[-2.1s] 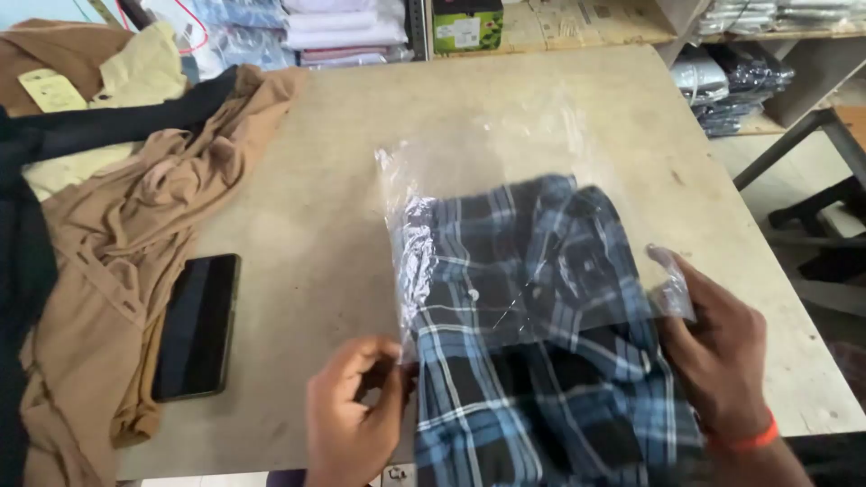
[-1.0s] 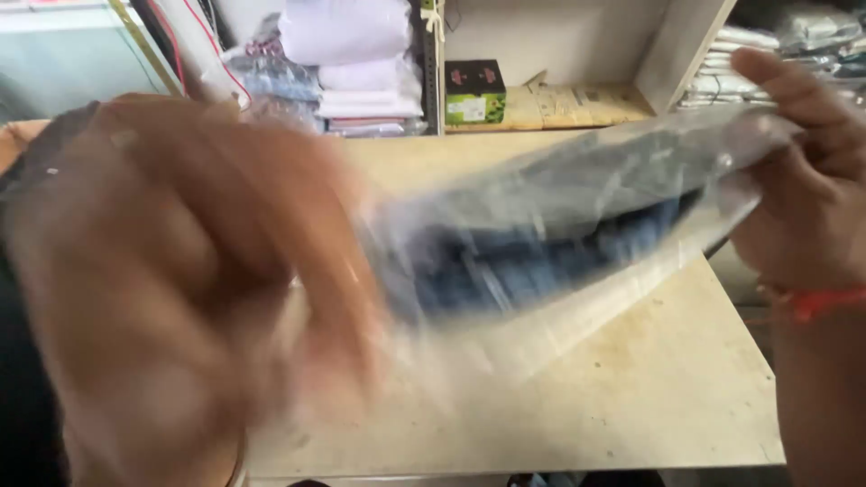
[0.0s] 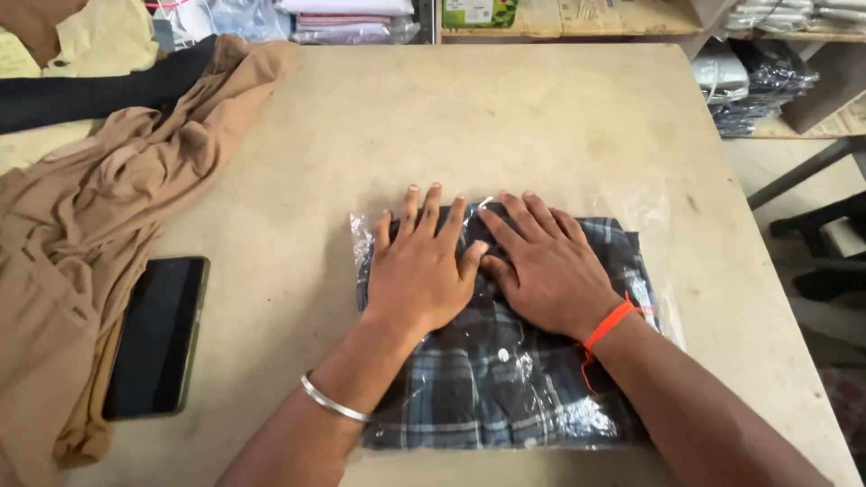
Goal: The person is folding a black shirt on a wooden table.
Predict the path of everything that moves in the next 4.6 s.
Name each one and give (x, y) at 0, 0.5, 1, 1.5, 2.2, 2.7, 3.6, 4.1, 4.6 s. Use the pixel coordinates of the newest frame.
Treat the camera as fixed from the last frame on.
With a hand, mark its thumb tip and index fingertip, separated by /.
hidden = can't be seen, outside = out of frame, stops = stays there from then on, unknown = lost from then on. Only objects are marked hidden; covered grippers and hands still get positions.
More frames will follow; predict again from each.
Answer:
blue plaid shirt in clear plastic bag: (503, 331) (511, 329) (506, 339) (500, 263) (535, 202) (463, 220) (492, 167) (494, 172) (487, 229)
left hand: (481, 250)/(458, 202) (406, 225)/(364, 187) (411, 265)/(342, 285) (399, 243)/(373, 189) (353, 221)/(356, 201) (390, 248)/(352, 174) (388, 214)/(382, 203) (379, 211)/(376, 202) (380, 225)/(380, 220)
right hand: (485, 264)/(488, 213) (545, 228)/(579, 164) (589, 267)/(658, 209) (611, 227)/(637, 209) (724, 208)/(765, 130) (596, 219)/(594, 211) (632, 193)/(618, 180) (622, 188)/(613, 185) (618, 213)/(606, 203)

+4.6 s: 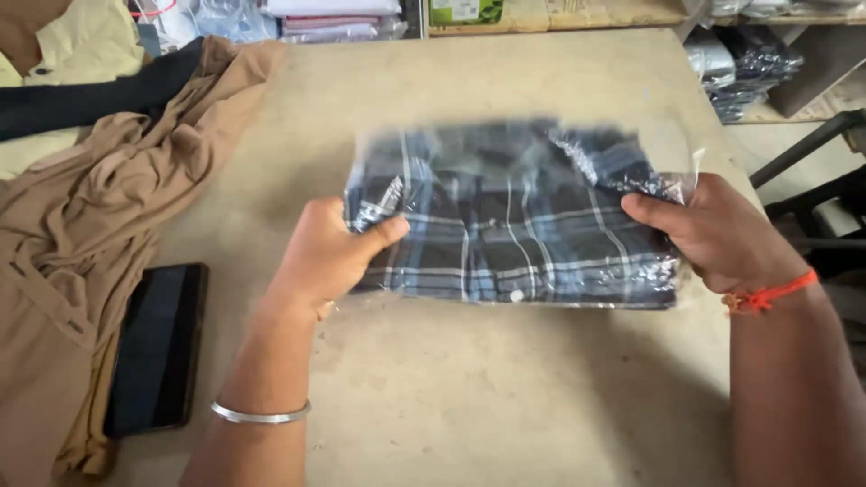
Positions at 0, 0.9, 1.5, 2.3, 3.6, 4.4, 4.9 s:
blue plaid shirt in clear plastic bag: (511, 219) (488, 302) (495, 304) (518, 260) (525, 248) (522, 245) (504, 257)
left hand: (404, 219)/(403, 215) (376, 201)/(336, 193) (396, 223)/(364, 185) (404, 227)/(398, 180) (403, 230)/(396, 199) (399, 228)/(394, 192) (399, 208)/(385, 186)
right hand: (642, 198)/(629, 189) (665, 196)/(643, 206) (627, 231)/(633, 208) (690, 209)/(686, 148) (716, 212)/(708, 158) (714, 209)/(702, 160) (690, 188)/(698, 172)

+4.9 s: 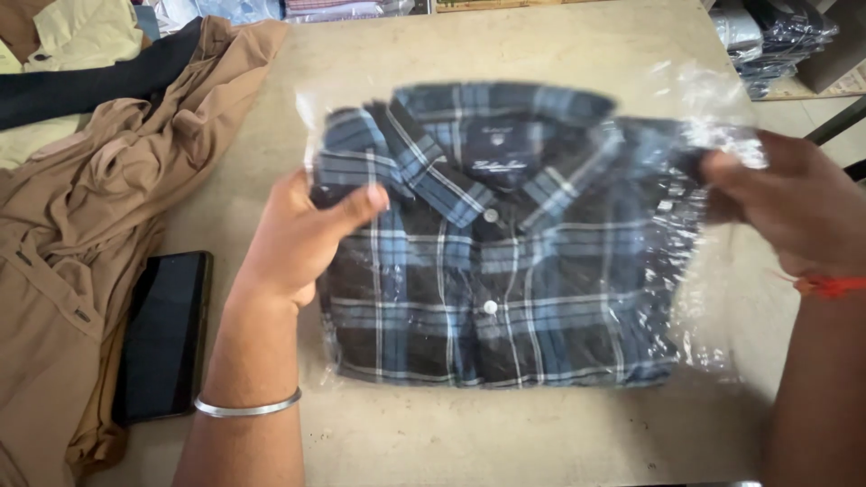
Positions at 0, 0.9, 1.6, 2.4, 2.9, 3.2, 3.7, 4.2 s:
blue plaid shirt in clear plastic bag: (503, 243) (500, 259) (503, 257) (503, 255) (502, 255) (500, 255) (510, 265) (531, 275)
left hand: (390, 194)/(375, 170) (501, 283)/(470, 189) (504, 329)/(473, 191) (506, 329)/(475, 191) (505, 331)/(475, 193) (507, 327)/(477, 187) (603, 457)/(620, 324) (555, 321)/(542, 253)
right hand: (701, 165)/(709, 148) (512, 322)/(506, 199) (548, 356)/(518, 210) (568, 378)/(515, 215) (569, 378)/(514, 217) (562, 378)/(512, 215) (634, 194)/(632, 150) (687, 169)/(691, 135)

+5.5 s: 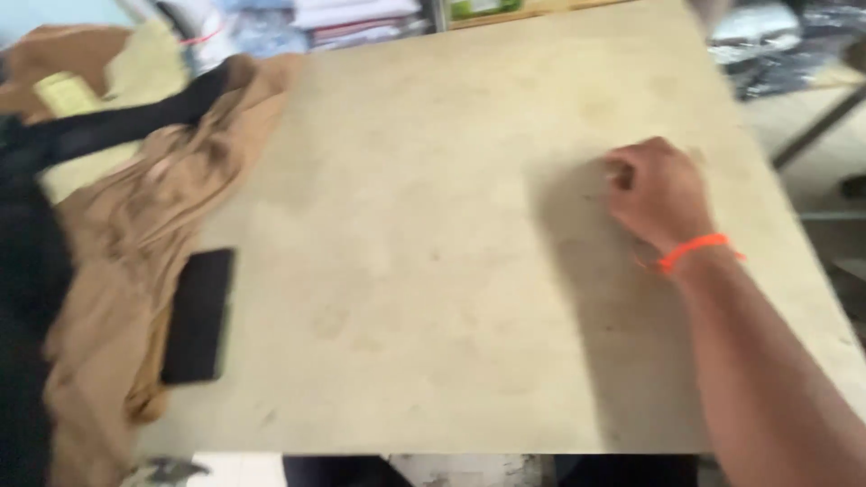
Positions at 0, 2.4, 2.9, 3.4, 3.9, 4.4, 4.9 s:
black shirt: (27, 257) (27, 257) (27, 257) (27, 257) outside (476, 261) (502, 274)
right hand: (621, 177)/(610, 159) (603, 188)/(599, 166) (602, 189)/(599, 169) (592, 188)/(593, 166) (593, 183)/(590, 166) (597, 158)/(597, 153) (585, 165)/(570, 138)

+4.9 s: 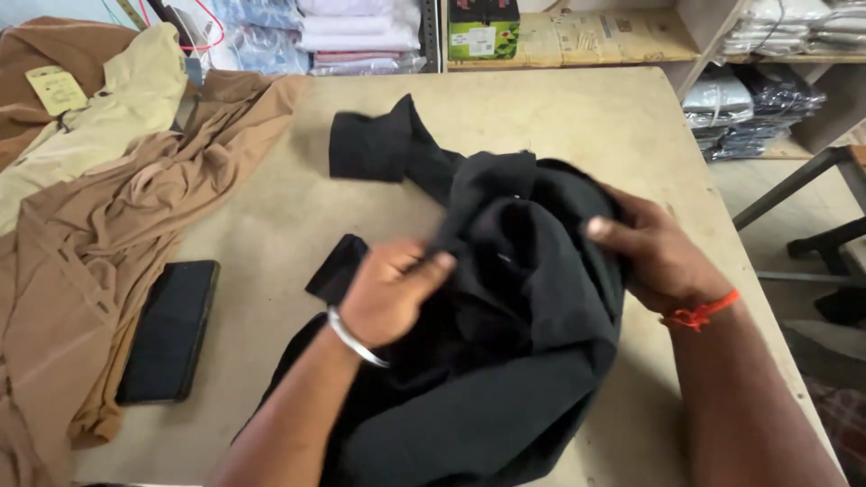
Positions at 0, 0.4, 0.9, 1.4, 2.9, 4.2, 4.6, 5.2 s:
black shirt: (494, 325) (522, 282) (536, 263) (532, 313) (659, 471) hidden hidden (435, 445)
left hand: (449, 268)/(460, 260) (392, 237)/(403, 192) (388, 233)/(396, 209) unknown
right hand: (587, 222)/(570, 190) (660, 229)/(656, 178) (749, 161)/(783, 109) (736, 160)/(732, 148) unknown

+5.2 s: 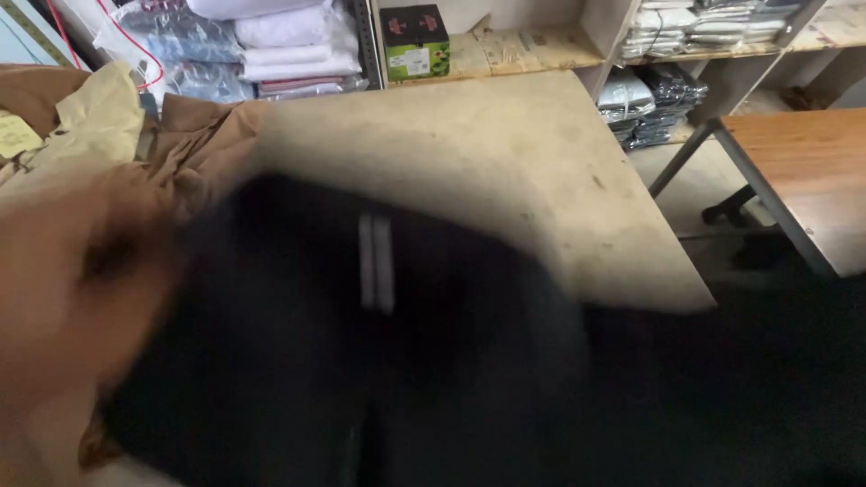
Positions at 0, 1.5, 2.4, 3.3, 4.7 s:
black shirt: (419, 365) (458, 225) (443, 217) (447, 214) (454, 211)
left hand: (155, 168)/(82, 113) (421, 133)/(424, 128) (380, 113)/(387, 108) (444, 181)/(450, 174) (450, 204)/(445, 142)
right hand: (739, 120)/(784, 21) (551, 150)/(536, 144) (536, 166)/(534, 162) (611, 130)/(610, 122) (599, 161)/(607, 152)

